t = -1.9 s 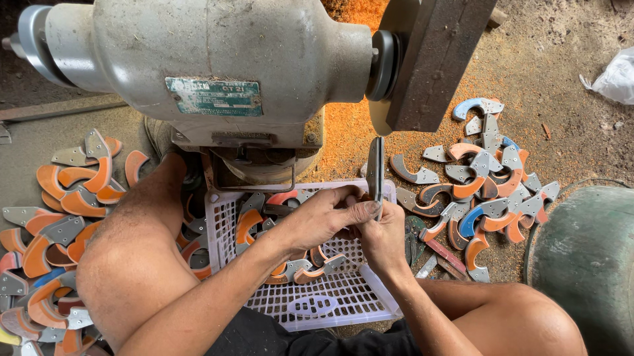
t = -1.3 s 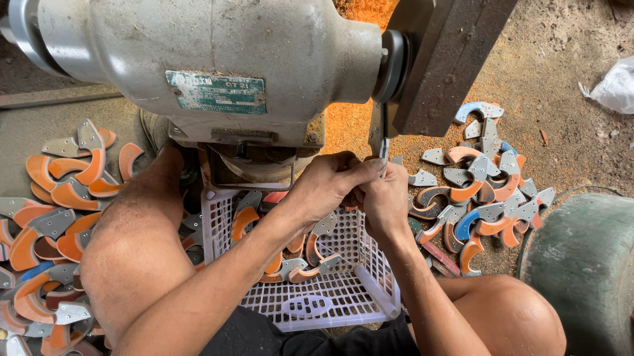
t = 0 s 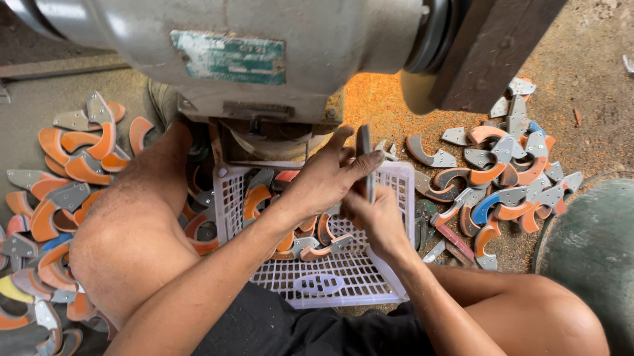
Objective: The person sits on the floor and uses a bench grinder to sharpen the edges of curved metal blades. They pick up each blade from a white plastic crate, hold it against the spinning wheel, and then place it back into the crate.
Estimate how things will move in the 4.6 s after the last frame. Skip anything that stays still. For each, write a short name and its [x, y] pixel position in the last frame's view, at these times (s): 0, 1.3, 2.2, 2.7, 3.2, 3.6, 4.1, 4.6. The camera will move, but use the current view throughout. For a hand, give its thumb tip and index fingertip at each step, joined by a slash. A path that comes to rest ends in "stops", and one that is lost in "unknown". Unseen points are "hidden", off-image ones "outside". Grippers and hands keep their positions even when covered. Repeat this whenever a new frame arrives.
curved blade with pale pink handle: [365, 166] [63, 260] stops
curved blade with orange handle: [325, 249] [346, 232] [399, 171] [402, 164] [402, 163] [401, 162] [402, 159] [402, 154]
left hand: [383, 155]/[359, 127] [310, 213]/[301, 192] [387, 171]/[394, 192] [394, 177]/[399, 194] [393, 178]/[400, 195] [393, 178]/[398, 195] [395, 174]/[399, 194] [396, 167]/[397, 193]
right hand: [340, 192]/[343, 206] [383, 248]/[367, 226] [376, 194]/[371, 215] [381, 187]/[377, 212] [379, 186]/[376, 211] [379, 186]/[377, 210] [380, 180]/[377, 204] [380, 177]/[376, 200]

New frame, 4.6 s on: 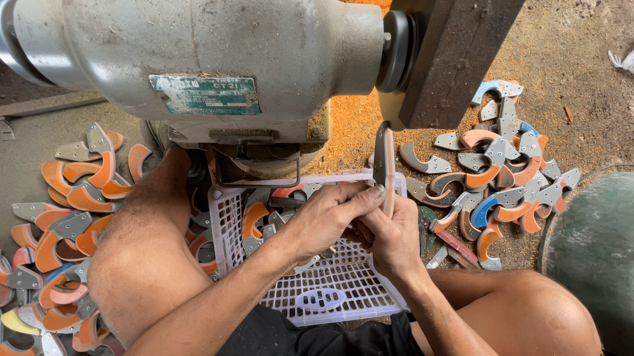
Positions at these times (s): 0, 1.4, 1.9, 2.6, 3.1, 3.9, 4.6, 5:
curved blade with orange handle: [384, 173] [386, 157] [387, 154] [388, 150] [389, 147] [388, 201] [382, 192] [383, 188]
left hand: [376, 190]/[381, 213] [377, 169]/[381, 203] [376, 163]/[385, 194] [376, 153]/[383, 189] [375, 149]/[380, 185] [377, 208]/[379, 195] [374, 193]/[382, 190] [374, 190]/[383, 188]
right hand: [364, 197]/[362, 221] [365, 178]/[366, 200] [366, 173]/[369, 197] [367, 167]/[371, 187] [367, 162]/[371, 185] [397, 187]/[372, 203] [394, 179]/[371, 199] [392, 174]/[372, 196]

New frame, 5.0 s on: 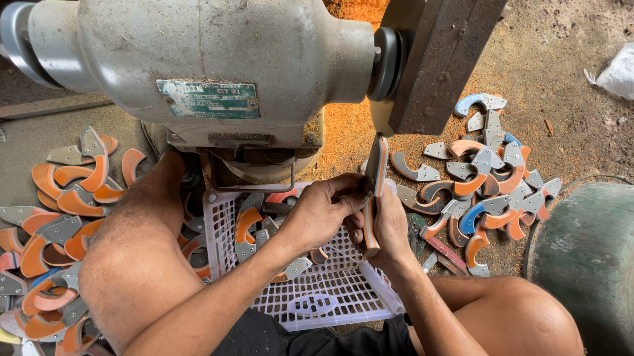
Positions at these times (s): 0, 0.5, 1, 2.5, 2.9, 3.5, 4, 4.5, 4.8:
curved blade with orange handle: [374, 192] [374, 188] [373, 184] [378, 176] [378, 176] [378, 173] [379, 171] stops
left hand: [366, 194]/[374, 192] [365, 188]/[372, 194] [364, 187]/[371, 190] [366, 181]/[371, 182] [368, 177]/[373, 179] [369, 173]/[373, 177] [369, 170]/[373, 171] [368, 167]/[374, 172] [368, 163]/[373, 169]
right hand: [382, 178]/[363, 200] [377, 172]/[360, 200] [381, 170]/[363, 194] [382, 165]/[369, 198] [381, 166]/[368, 194] [380, 164]/[370, 196] [379, 159]/[371, 186] [379, 155]/[366, 174] [379, 150]/[366, 171]

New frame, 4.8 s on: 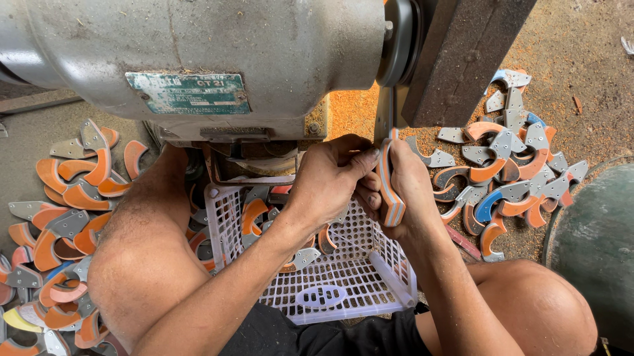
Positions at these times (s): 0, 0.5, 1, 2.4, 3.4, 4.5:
curved blade with orange handle: [388, 156] [387, 154] [386, 152] [390, 148] [382, 187] [387, 148]
left hand: [375, 152]/[380, 158] [375, 150]/[381, 158] [374, 144]/[379, 152] [377, 134]/[383, 146] [390, 232]/[382, 198] [390, 178]/[381, 187]
right hand: [387, 137]/[372, 161] [391, 136]/[374, 161] [388, 132]/[377, 159] [389, 121]/[379, 145] [363, 221]/[356, 226] [365, 174]/[363, 197]

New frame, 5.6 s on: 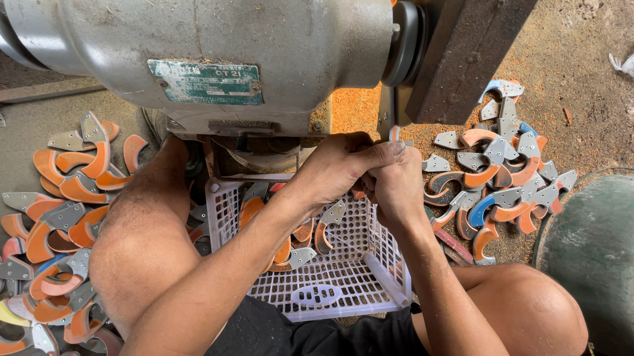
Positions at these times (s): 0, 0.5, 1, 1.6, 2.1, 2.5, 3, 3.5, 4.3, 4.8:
curved blade with orange handle: [392, 133] [365, 175] [82, 171] [56, 284] stops
curved blade with orange handle: [323, 227] [323, 227] [323, 227] [323, 240] [331, 244] [367, 277] [416, 212] [425, 187] [422, 175] [419, 167]
left hand: [398, 147]/[383, 172] [369, 212]/[360, 185] [84, 219]/[54, 187] [27, 227]/outside [294, 233]/[288, 225] [358, 176]/[356, 187] [382, 209]/[387, 220] [385, 200]/[392, 214] [385, 197]/[390, 214] [386, 194]/[390, 212]
right hand: [371, 152]/[370, 172] [343, 211]/[341, 221] [326, 239]/[333, 229] [316, 251]/[317, 230] [335, 256]/[349, 241] [342, 253]/[353, 261] [371, 210]/[367, 229] [372, 204]/[371, 230] [371, 202]/[369, 226] [372, 197]/[374, 225]

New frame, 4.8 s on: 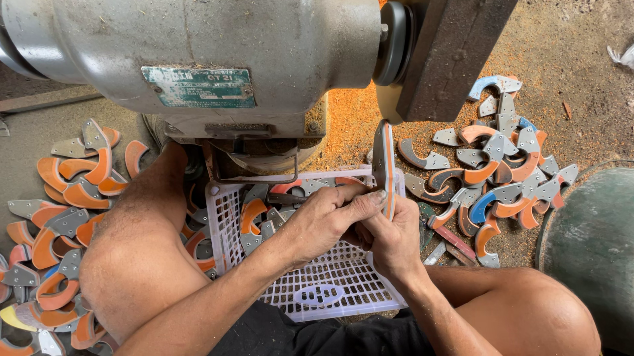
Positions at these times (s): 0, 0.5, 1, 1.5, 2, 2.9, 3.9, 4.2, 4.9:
curved blade with orange handle: [384, 173] [385, 168] [385, 162] [385, 158] [384, 154] [386, 147] [373, 178] [379, 202] [382, 194]
left hand: [375, 196]/[381, 214] [377, 189]/[387, 204] [378, 183]/[384, 204] [377, 178]/[386, 201] [374, 169]/[379, 199] [375, 153]/[380, 184] [360, 158]/[361, 165] [374, 193]/[378, 181] [372, 196]/[381, 187]
right hand: [363, 200]/[366, 227] [364, 194]/[371, 223] [364, 188]/[372, 217] [365, 183]/[371, 211] [363, 175]/[368, 199] [363, 165]/[366, 187] [353, 200]/[346, 198] [392, 189]/[373, 194] [392, 177]/[369, 199]

